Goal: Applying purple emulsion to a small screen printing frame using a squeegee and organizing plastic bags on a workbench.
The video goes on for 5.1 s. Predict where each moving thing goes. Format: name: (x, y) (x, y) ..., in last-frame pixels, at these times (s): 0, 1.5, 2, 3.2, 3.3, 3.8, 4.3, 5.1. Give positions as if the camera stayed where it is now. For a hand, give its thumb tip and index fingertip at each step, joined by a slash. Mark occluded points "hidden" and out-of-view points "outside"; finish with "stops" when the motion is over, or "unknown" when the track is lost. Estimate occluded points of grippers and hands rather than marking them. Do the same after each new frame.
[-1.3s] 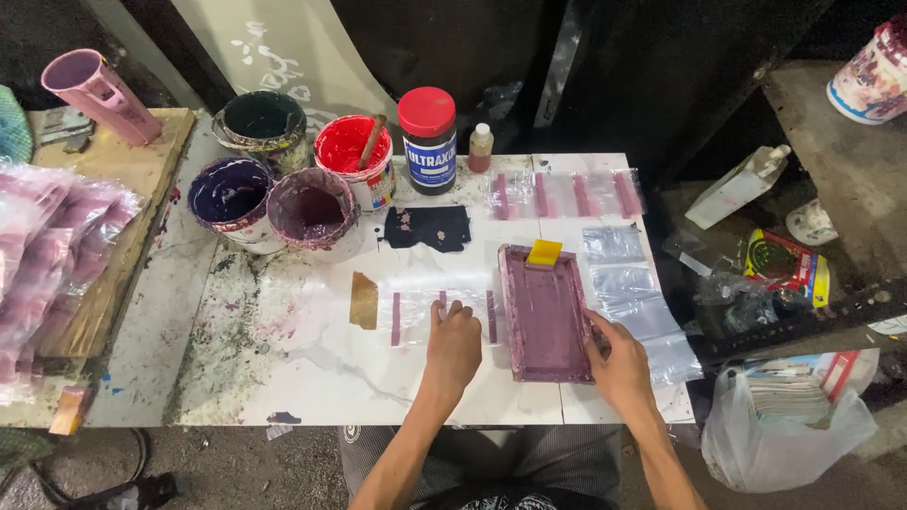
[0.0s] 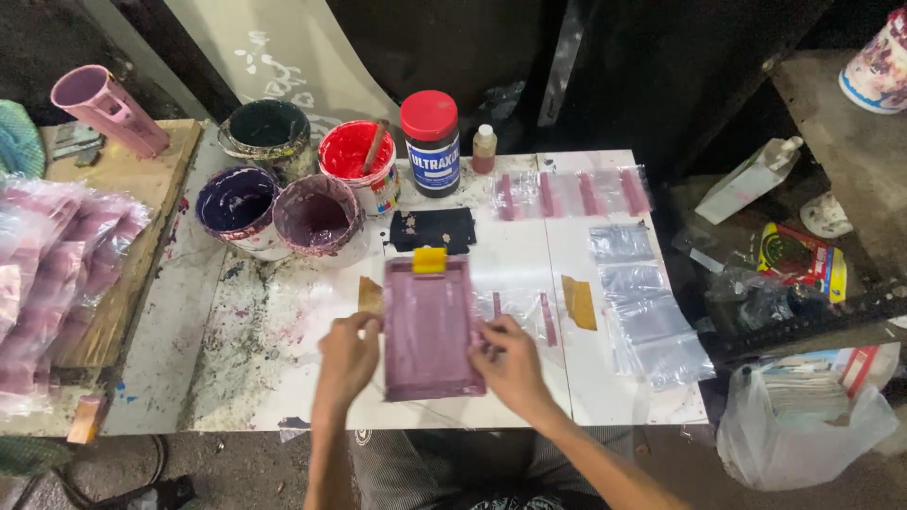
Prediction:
purple screen printing frame with yellow squeegee: (431, 326) (327, 337) stops
plastic bag strip with purple stripes: (507, 312) (507, 312) (467, 320) (451, 301) (448, 303) (445, 306) (483, 309) (500, 309)
left hand: (379, 324)/(387, 323) (289, 336)/(285, 341) (389, 319)/(372, 293) (436, 301)/(452, 265) (442, 295)/(462, 263) (430, 287)/(447, 274) (418, 313)/(425, 281) (414, 327)/(418, 291)
right hand: (469, 351)/(470, 328) (366, 363)/(366, 337) (561, 290)/(552, 281) (554, 298)/(551, 278) (556, 295)/(556, 271) (565, 292)/(566, 276) (597, 292)/(604, 278) (592, 317)/(602, 295)

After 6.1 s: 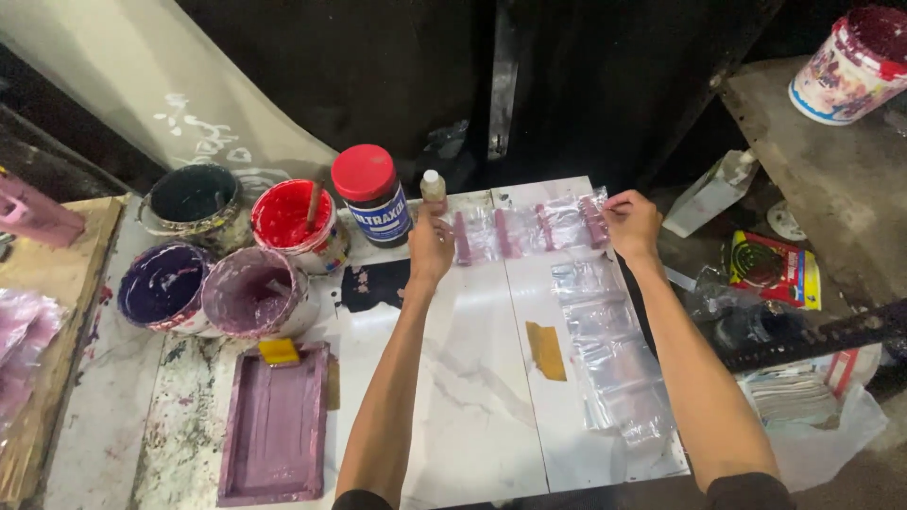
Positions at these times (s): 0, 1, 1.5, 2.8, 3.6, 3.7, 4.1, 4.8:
plastic bag strip with purple stripes: (527, 228) (567, 227) stops
black cloth: (380, 285) (424, 322) (438, 403) (494, 388) (523, 396) (532, 369) (501, 332) (458, 344)
left hand: (447, 236)/(442, 208) (426, 323)/(440, 302) (370, 325)/(391, 317) (412, 331)/(429, 309) (439, 328)/(455, 309) (445, 328)/(457, 308) (453, 325)/(463, 299) (393, 331)/(400, 319)
right hand: (605, 213)/(603, 206) (516, 301)/(493, 286) (435, 404)/(418, 377) (501, 378)/(473, 355) (528, 407)/(485, 372) (538, 379)/(502, 344) (487, 327)/(470, 309) (461, 341)/(448, 319)

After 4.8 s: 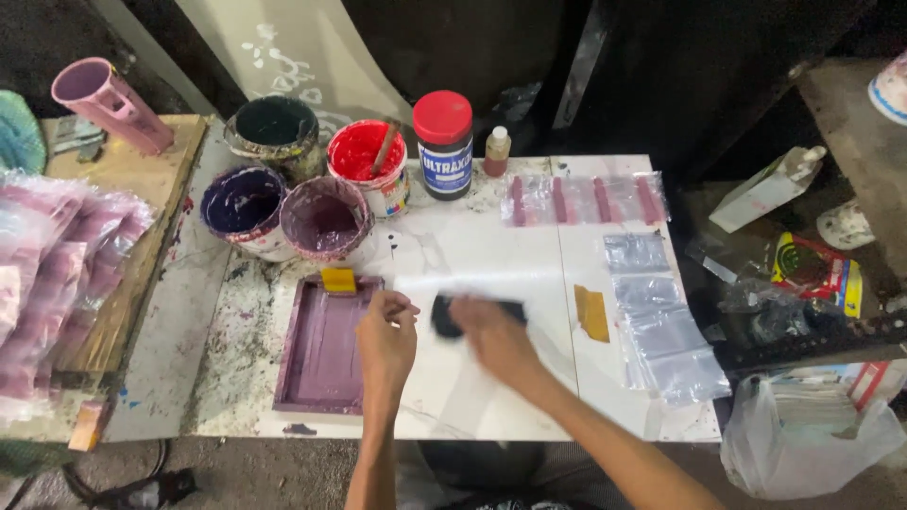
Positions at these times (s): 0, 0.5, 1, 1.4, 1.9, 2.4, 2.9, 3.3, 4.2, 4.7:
black cloth: (479, 316) (436, 274) (436, 303) (441, 319) (500, 289) (465, 335) (492, 297) (506, 363) (534, 285) (537, 326)
clear plastic bag strip: hidden hidden hidden hidden (621, 323) (599, 335) (510, 329) hidden hidden hidden
left hand: (402, 317)/(409, 304) (379, 317)/(378, 304) (381, 317)/(382, 302) (395, 317)/(395, 301) (425, 318)/(423, 298) (412, 316)/(411, 292) (397, 321)/(399, 292) (414, 318)/(425, 291) (439, 322)/(451, 287) (432, 323)/(441, 290)
right hand: (468, 328)/(455, 306) (428, 293)/(404, 276) (428, 319)/(397, 317) (429, 337)/(407, 334) (482, 292)/(480, 259) (452, 350)/(427, 351) (462, 315)/(456, 293) (482, 385)/(466, 355) (505, 298)/(503, 268) (509, 349)/(505, 311)

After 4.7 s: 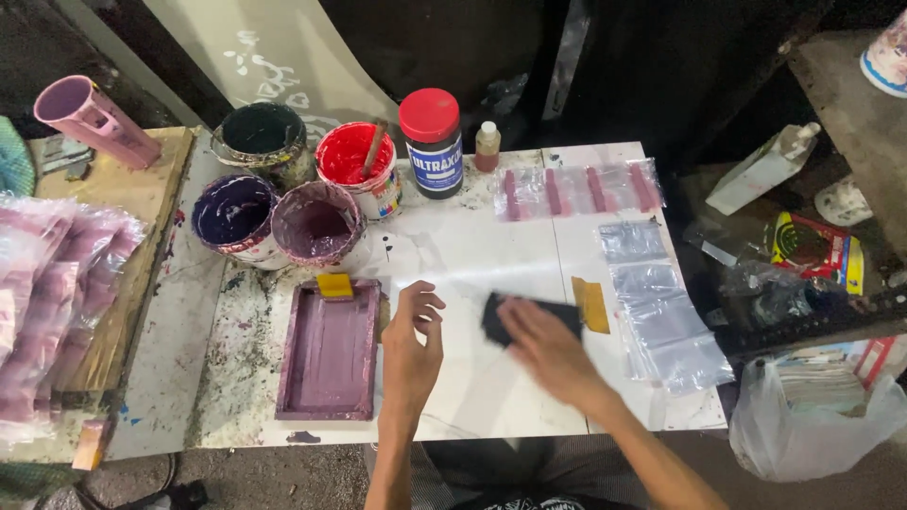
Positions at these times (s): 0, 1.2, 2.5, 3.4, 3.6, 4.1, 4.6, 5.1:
black cloth: (531, 322) (529, 291) (440, 235) stops
left hand: (425, 324)/(433, 291) (454, 338)/(463, 315) (444, 341)/(457, 313) (484, 336)/(495, 315) (512, 305)/(537, 315) (502, 305)/(481, 275) (459, 303)/(457, 278) (406, 326)/(412, 316)
right hand: (506, 345)/(501, 307) (497, 305)/(501, 273) (474, 265)/(469, 258) (628, 258)/(621, 246) (583, 277)/(582, 265) (571, 332)/(544, 316) (544, 324)/(545, 300) (556, 313)/(568, 288)

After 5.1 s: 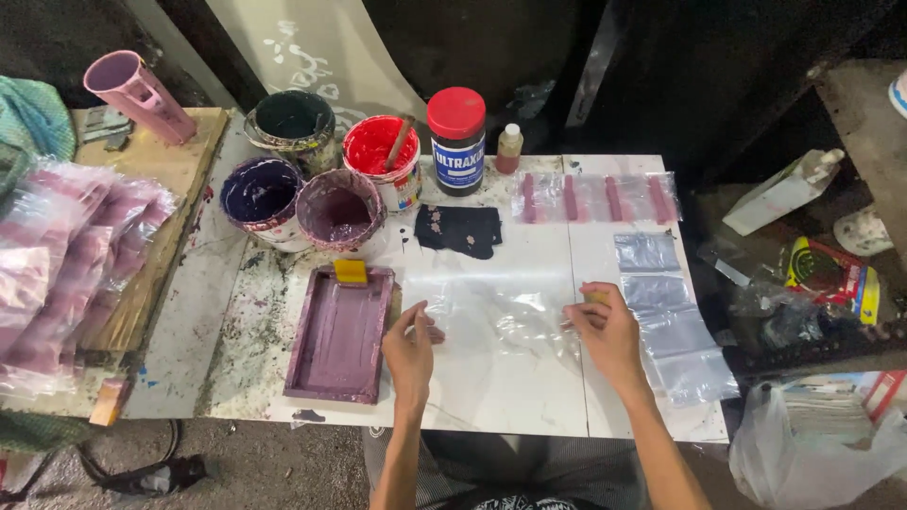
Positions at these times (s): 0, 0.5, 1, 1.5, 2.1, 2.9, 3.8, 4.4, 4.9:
left hand: (418, 314)/(424, 305) (417, 333)/(394, 320) (414, 324)/(388, 316) (420, 323)/(397, 317) (416, 336)/(413, 327) (417, 337)/(416, 330) (433, 325)/(435, 307) (440, 325)/(436, 298) (438, 325)/(436, 298)
right hand: (567, 313)/(581, 290) (562, 328)/(564, 320) (577, 309)/(571, 300) (575, 310)/(569, 301) (579, 309)/(574, 298) stops

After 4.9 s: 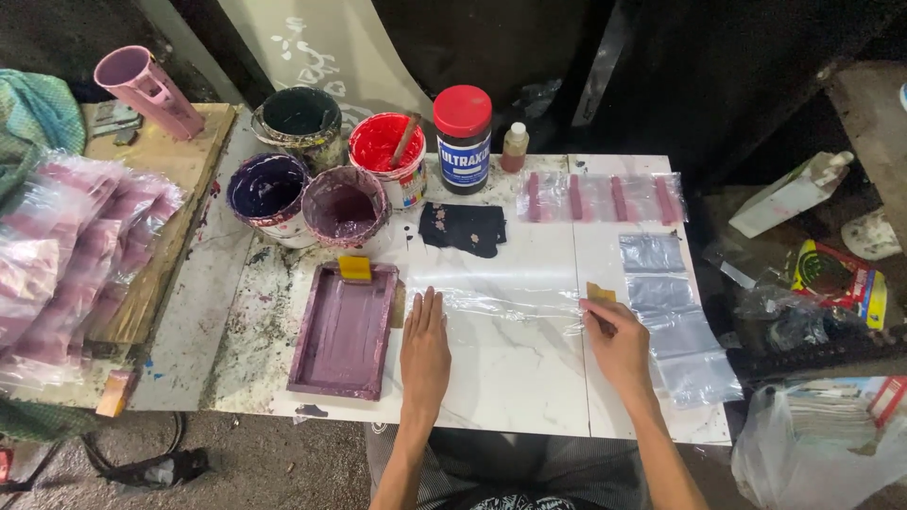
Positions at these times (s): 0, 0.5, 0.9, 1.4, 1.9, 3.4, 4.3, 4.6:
left hand: (441, 322)/(439, 296) (451, 322)/(447, 295) (540, 349)/(535, 318) (576, 346)/(567, 310) (589, 335)/(569, 302) (451, 322)/(435, 292) (502, 353)/(503, 326) (526, 353)/(523, 320)
right hand: (585, 319)/(580, 303) (588, 314)/(582, 298) (591, 310)/(584, 294) (607, 308)/(599, 291) (622, 312)/(611, 286) (563, 319)/(573, 288) (524, 358)/(508, 322) (538, 354)/(539, 318)

